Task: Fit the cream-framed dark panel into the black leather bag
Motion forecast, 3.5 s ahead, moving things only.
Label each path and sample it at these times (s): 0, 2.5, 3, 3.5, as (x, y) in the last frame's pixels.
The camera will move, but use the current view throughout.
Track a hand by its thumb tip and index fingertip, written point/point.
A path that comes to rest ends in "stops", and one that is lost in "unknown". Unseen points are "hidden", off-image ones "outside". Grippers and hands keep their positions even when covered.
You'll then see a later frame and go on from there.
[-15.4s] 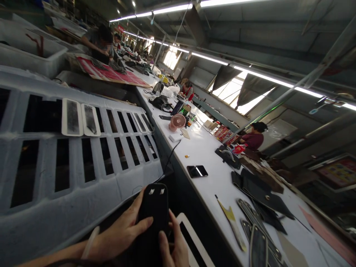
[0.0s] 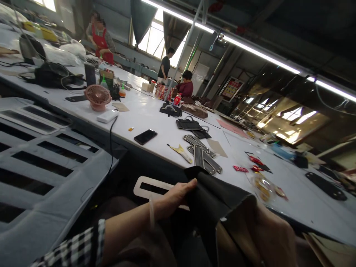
black leather bag with grey handle: (220, 219) (177, 193) (174, 202) (185, 197)
cream slotted frame panel: (161, 193) (186, 197) (183, 203) (188, 198)
left hand: (194, 179)/(201, 195) (171, 175)/(171, 183) (168, 178)/(166, 181) (177, 175)/(174, 179)
right hand: (243, 207)/(246, 212) (194, 186)/(195, 191) (194, 210)/(188, 210) (207, 207)/(201, 204)

